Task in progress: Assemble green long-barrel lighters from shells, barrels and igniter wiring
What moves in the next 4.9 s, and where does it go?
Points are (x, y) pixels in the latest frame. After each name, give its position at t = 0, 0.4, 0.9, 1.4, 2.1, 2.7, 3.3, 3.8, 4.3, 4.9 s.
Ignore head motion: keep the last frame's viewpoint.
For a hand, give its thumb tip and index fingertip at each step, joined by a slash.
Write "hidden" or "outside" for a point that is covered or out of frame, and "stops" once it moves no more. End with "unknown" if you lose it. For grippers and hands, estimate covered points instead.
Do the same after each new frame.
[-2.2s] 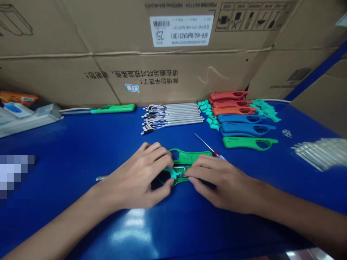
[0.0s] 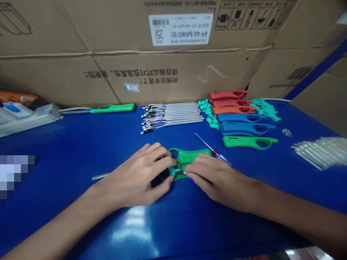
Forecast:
green lighter shell half with teal trigger: (178, 173) (178, 173) (178, 172) (178, 173) (181, 177) (184, 187) stops
metal barrel with igniter wiring: (100, 177) (100, 177) (99, 178) (96, 179) (98, 182) (130, 181) (155, 179) (154, 181) stops
left hand: (172, 174)/(175, 171) (172, 175)/(175, 172) (171, 175)/(174, 170) (170, 172)/(170, 171) (175, 181)/(174, 178) (178, 188)/(182, 180) (165, 177)/(165, 181) (165, 176)/(165, 183) stops
right hand: (190, 175)/(186, 179) (191, 178)/(183, 179) (191, 179)/(183, 180) (192, 180)/(185, 182) (192, 184)/(190, 187) (192, 194)/(189, 184) (192, 192)/(186, 185) stops

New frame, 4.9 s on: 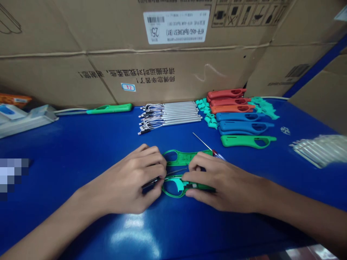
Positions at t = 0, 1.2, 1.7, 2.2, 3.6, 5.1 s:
metal barrel with igniter wiring: (151, 183) (142, 185) (140, 183) stops
left hand: (163, 178)/(163, 185) (147, 184)/(147, 188) (148, 183)/(151, 190) (149, 183)/(150, 190) (147, 183)/(145, 189) (149, 182)/(147, 191)

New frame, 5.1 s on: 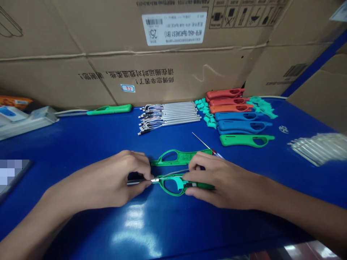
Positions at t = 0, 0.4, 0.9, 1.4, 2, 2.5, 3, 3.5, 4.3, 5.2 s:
green lighter shell half with teal trigger: (182, 185) (182, 186) (181, 186) (182, 187) (181, 190) stops
left hand: (149, 182)/(147, 190) (145, 183)/(147, 195) (160, 176)/(160, 183) (171, 180)/(174, 186) (172, 185)/(170, 192) (168, 187)/(170, 194) (164, 188)/(165, 194) (165, 186)/(166, 193) (165, 185)/(164, 193) (165, 186)/(165, 195)
right hand: (188, 192)/(186, 187) (188, 192)/(185, 188) (186, 194)/(184, 187) (186, 201)/(185, 184) (190, 196)/(194, 198) (190, 197)/(193, 196) (190, 186)/(185, 186) (189, 185)/(186, 188) (190, 185)/(189, 190) (189, 186)/(189, 191)

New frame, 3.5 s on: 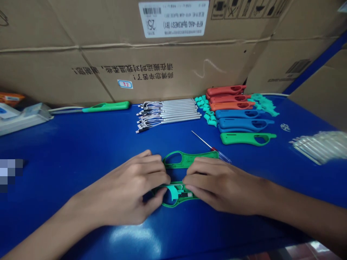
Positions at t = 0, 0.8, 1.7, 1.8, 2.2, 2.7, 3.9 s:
left hand: (164, 187)/(165, 193) (164, 186)/(163, 194) (164, 186)/(164, 196) (163, 187)/(165, 196) (164, 186)/(166, 194) (164, 185)/(168, 192) (160, 185)/(173, 188)
right hand: (189, 185)/(186, 188) (190, 186)/(188, 190) (189, 187)/(189, 191) (189, 186)/(189, 190) (189, 187)/(189, 191) (192, 185)/(185, 189) (192, 179)/(185, 185)

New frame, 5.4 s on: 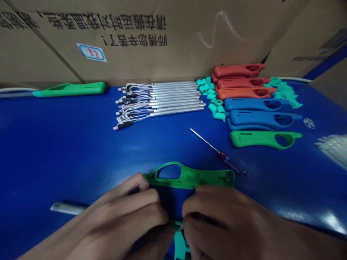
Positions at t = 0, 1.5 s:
right hand: (193, 227)/(201, 250) (230, 157)/(223, 161)

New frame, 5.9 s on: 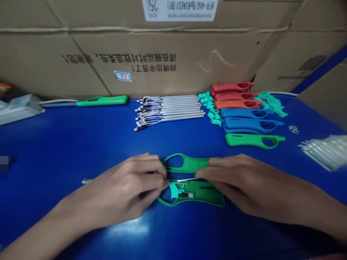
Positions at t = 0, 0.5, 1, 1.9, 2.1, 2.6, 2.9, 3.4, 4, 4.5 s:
green lighter shell half with teal trigger: (185, 192) (185, 190) (185, 188) (183, 189) (184, 190) (185, 185) stops
metal barrel with igniter wiring: (88, 181) (93, 176) (94, 173) (91, 174) (90, 176) (87, 180) (84, 181) (88, 182) stops
left hand: (167, 183)/(167, 196) (167, 180)/(165, 192) (167, 180)/(167, 190) (167, 179)/(163, 192) (167, 179)/(164, 192) (165, 178)/(168, 188) (167, 180)/(169, 188) (178, 198)/(168, 191) stops
right hand: (213, 180)/(197, 182) (210, 181)/(196, 184) (212, 178)/(195, 181) (214, 186)/(197, 184) (218, 188)/(201, 188) (223, 182)/(199, 180) (220, 182)/(200, 181) (215, 184)/(197, 180) (211, 181)/(194, 177) (216, 182)/(196, 183)

